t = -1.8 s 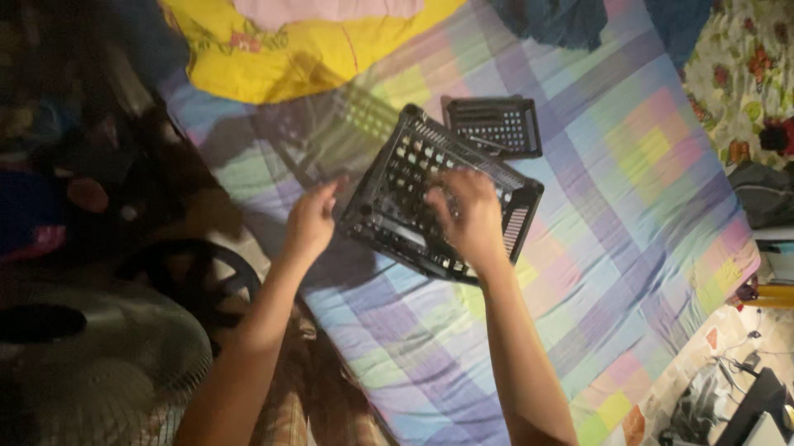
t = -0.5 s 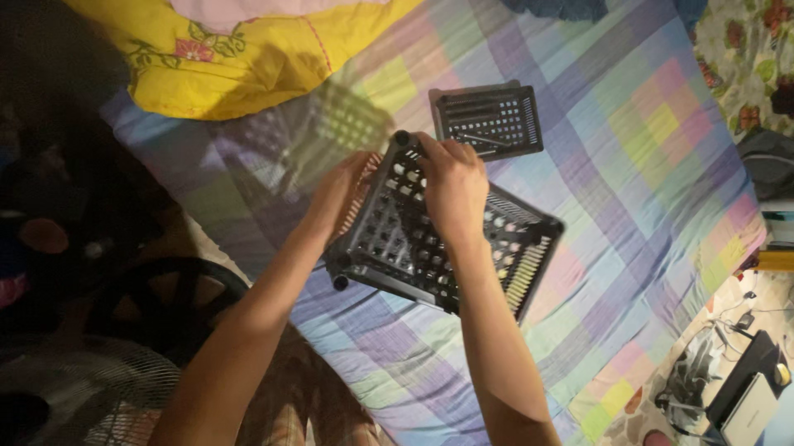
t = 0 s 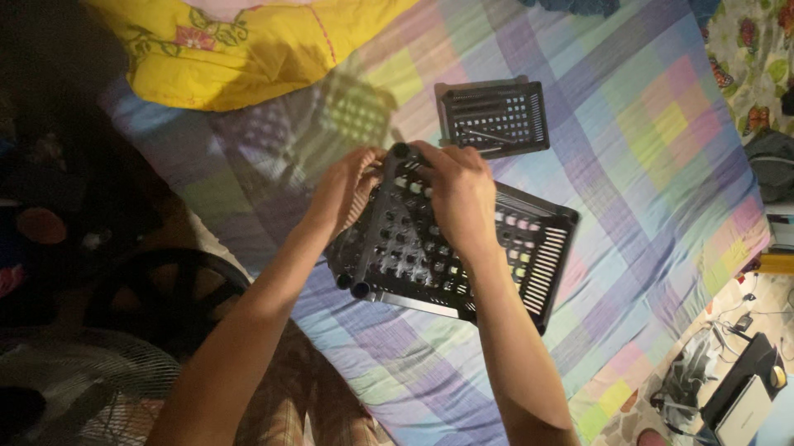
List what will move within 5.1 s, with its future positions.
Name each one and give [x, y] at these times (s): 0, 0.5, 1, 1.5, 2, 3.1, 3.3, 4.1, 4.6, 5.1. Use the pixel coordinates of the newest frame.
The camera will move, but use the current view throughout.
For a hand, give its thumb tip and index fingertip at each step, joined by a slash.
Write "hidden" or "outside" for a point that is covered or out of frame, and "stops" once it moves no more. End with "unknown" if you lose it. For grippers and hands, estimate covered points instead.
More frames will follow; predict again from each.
black perforated plastic basket: [459, 245] [451, 245] [448, 247] [426, 253] [423, 241] [431, 262] [433, 261] [453, 279] stops
left hand: [375, 177]/[383, 167] [378, 173]/[385, 167] [366, 185]/[373, 166] [357, 287]/[356, 265] [352, 286]/[347, 266] [354, 276]/[348, 262] [353, 274]/[347, 261] [388, 192]/[381, 163] [403, 195]/[404, 180] [396, 204]/[405, 186]
right hand: [425, 171]/[418, 143] [419, 173]/[413, 148] [416, 178]/[408, 153] [408, 190]/[409, 148] [385, 288]/[382, 235] [389, 278]/[378, 237] [387, 274]/[377, 237] [434, 197]/[439, 168] [432, 202]/[439, 196] [433, 209]/[438, 194]

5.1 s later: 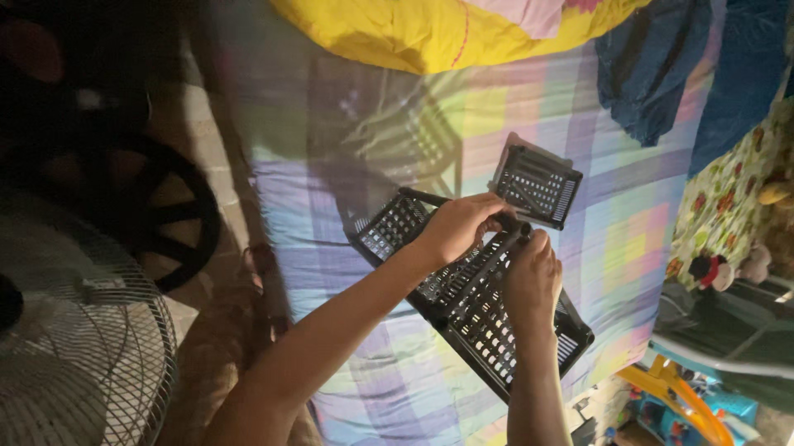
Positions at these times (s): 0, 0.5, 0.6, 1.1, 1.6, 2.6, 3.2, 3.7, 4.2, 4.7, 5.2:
black perforated plastic basket: [506, 320] [532, 321] [539, 320] [492, 274] [517, 278] [520, 282] [547, 301] [547, 283] [528, 286] [524, 301] [482, 278]
black perforated plastic basket: [536, 183] [536, 183] [536, 183] [536, 183] [536, 183] [536, 183] [536, 183] [523, 203] [486, 314] [493, 373] [493, 373]
black plastic tube: hidden hidden hidden hidden hidden hidden hidden hidden hidden [426, 320] [509, 407]
left hand: [488, 226]/[508, 216] [576, 233]/[600, 222] [602, 280]/[621, 274] [561, 302]/[571, 294] [561, 288]/[584, 299] [540, 353]/[568, 334] [528, 342]/[560, 311] [541, 330]/[550, 293] [519, 325]/[532, 298] [519, 341]/[521, 317] [484, 366]/[467, 346]
right hand: [517, 249]/[529, 239] [624, 344]/[634, 331] [593, 352]/[602, 333] [518, 285]/[533, 275] [528, 286]/[541, 277] [475, 323]/[463, 321] [510, 259]/[510, 257] [487, 216]/[489, 208] [438, 307]/[441, 298] [448, 347]/[443, 349] outside/[584, 445]

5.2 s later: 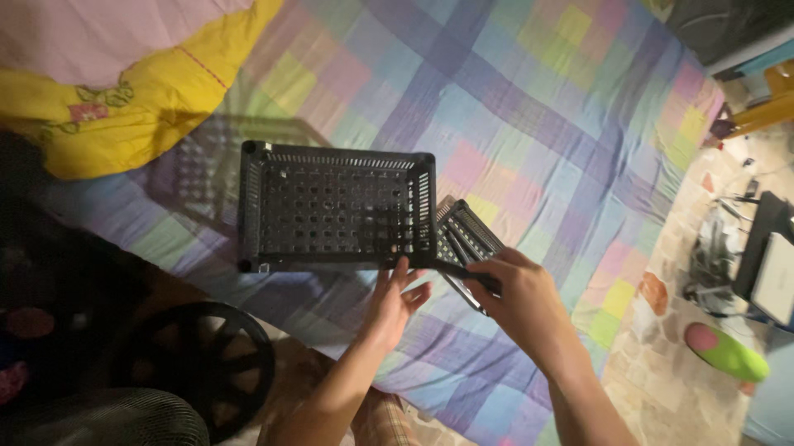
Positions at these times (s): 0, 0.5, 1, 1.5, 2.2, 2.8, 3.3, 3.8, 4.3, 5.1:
black perforated plastic basket: [337, 208] [364, 224] [358, 226] [365, 234] [363, 215] [363, 222] [353, 215] [313, 222] [304, 213] [315, 196]
black plastic tube: [462, 273] [413, 272] [408, 260] [414, 261] [421, 238] [421, 247] [430, 241] [437, 269] stops
black plastic tube: hidden hidden hidden hidden hidden hidden hidden hidden [482, 175] [438, 158]
left hand: [402, 265]/[402, 256] [418, 268]/[439, 279] [416, 266]/[433, 274] [420, 269]/[435, 275] [422, 247]/[437, 250] [423, 254]/[437, 256] [414, 247]/[427, 251] [380, 256]/[394, 264] [369, 250]/[369, 242] [373, 234]/[377, 229]
right hand: [468, 279]/[470, 263] [445, 279]/[451, 275] [450, 280]/[453, 272] [449, 281]/[454, 279] [463, 257]/[461, 253] [460, 259]/[458, 258] [437, 264]/[445, 242] [446, 249]/[454, 239] [473, 192]/[476, 178] [431, 137]/[438, 125]

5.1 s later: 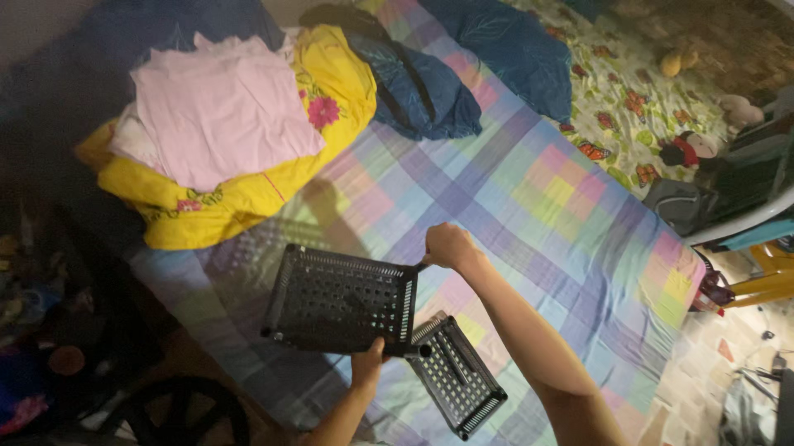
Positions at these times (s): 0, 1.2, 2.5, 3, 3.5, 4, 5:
black perforated plastic basket: [342, 301] [344, 303] [351, 289] [344, 288] [344, 289] [335, 285] [341, 290]
black plastic tube: [423, 265] [428, 248] stops
black plastic tube: hidden hidden [329, 301] [291, 321] [295, 318] [298, 312] [278, 322]
left hand: [382, 339]/[385, 336] [368, 354]/[372, 361] [340, 314]/[304, 307] [344, 316]/[309, 309] [348, 314]/[309, 305] [343, 308]/[313, 302] [339, 316]/[312, 303]
right hand: [427, 261]/[433, 254] [465, 306]/[464, 308] [346, 302]/[348, 289] [295, 317]/[299, 310] [298, 306]/[312, 301] [304, 301]/[313, 299] [276, 320]/[289, 318]

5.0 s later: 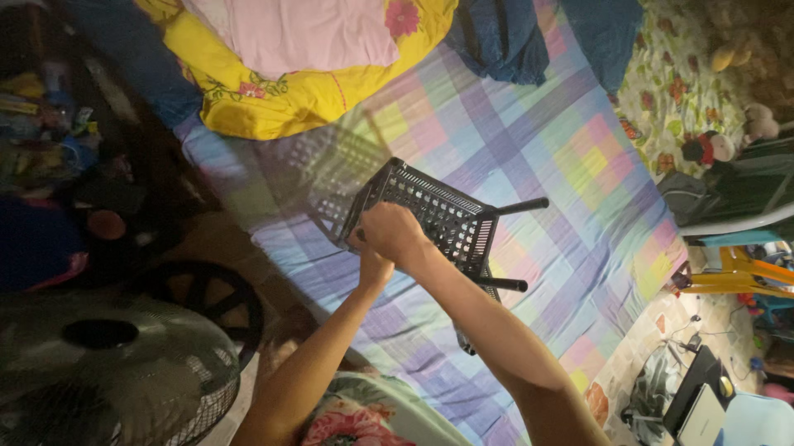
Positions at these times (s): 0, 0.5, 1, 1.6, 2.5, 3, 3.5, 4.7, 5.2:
black perforated plastic basket: [428, 221] [426, 216] [438, 204] [438, 204] [438, 204] [408, 225] [412, 227] [412, 230] [410, 183]
black plastic tube: [362, 234] [349, 228] [370, 210] stops
black plastic tube: hidden hidden hidden [476, 280] [611, 182] [395, 160] [387, 160] [379, 174] [407, 91]
left hand: [397, 240]/[372, 221] [401, 246]/[383, 225] [383, 269]/[362, 244] [423, 300]/[407, 278] [277, 174]/[265, 166] [369, 196]/[341, 168] [365, 202]/[356, 169] [367, 203]/[366, 185] [409, 121]/[413, 88]
right hand: [365, 233]/[376, 234] [352, 227]/[355, 230] [426, 293]/[425, 289] [473, 292]/[474, 285] [622, 214]/[616, 202] [406, 152]/[408, 151] [400, 162]/[402, 163] [377, 154]/[393, 144] [554, 219]/[550, 218]

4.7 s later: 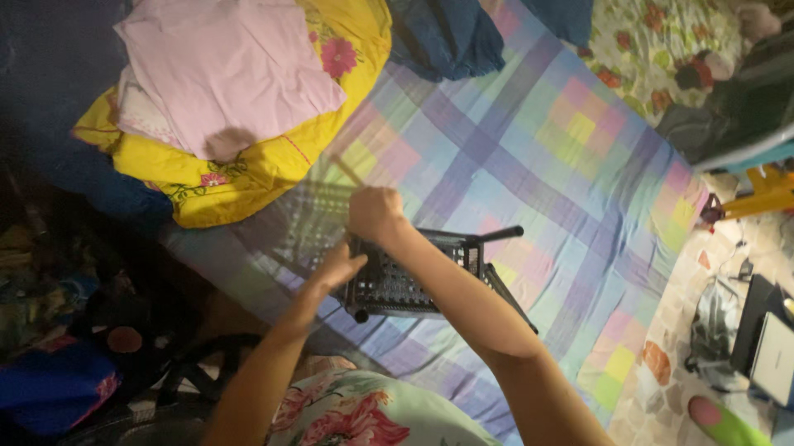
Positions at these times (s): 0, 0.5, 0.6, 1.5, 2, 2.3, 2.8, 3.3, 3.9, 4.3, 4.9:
black perforated plastic basket: [413, 270] [390, 233] [390, 233] [390, 233] [390, 233] [390, 233] [390, 233] [390, 233] [390, 233] [390, 233] hidden
black perforated plastic basket: [505, 301] [505, 301] [505, 301] [493, 258] [608, 169] [467, 227] [426, 249] [435, 265] [430, 264] [421, 251] [391, 234]
black plastic tube: [356, 235] [349, 160] [349, 160] [349, 160] [349, 160] hidden hidden hidden hidden hidden hidden
left hand: [364, 258]/[359, 241] [351, 192]/[345, 163] [396, 201]/[398, 176] [452, 253]/[459, 239] [355, 227]/[359, 207] [295, 179]/[291, 159] [347, 170]/[337, 147] [354, 187]/[348, 166] [349, 188]/[339, 166] [345, 189]/[333, 162] [483, 186]/[483, 171]
right hand: [348, 220]/[360, 205] [546, 219]/[542, 219] [515, 247]/[514, 244] [481, 297]/[483, 290] [564, 239]/[568, 227] [482, 261]/[470, 248] [469, 300]/[458, 285] [474, 313]/[461, 300] [469, 307]/[457, 293] [459, 305]/[458, 284] [453, 207]/[446, 202]

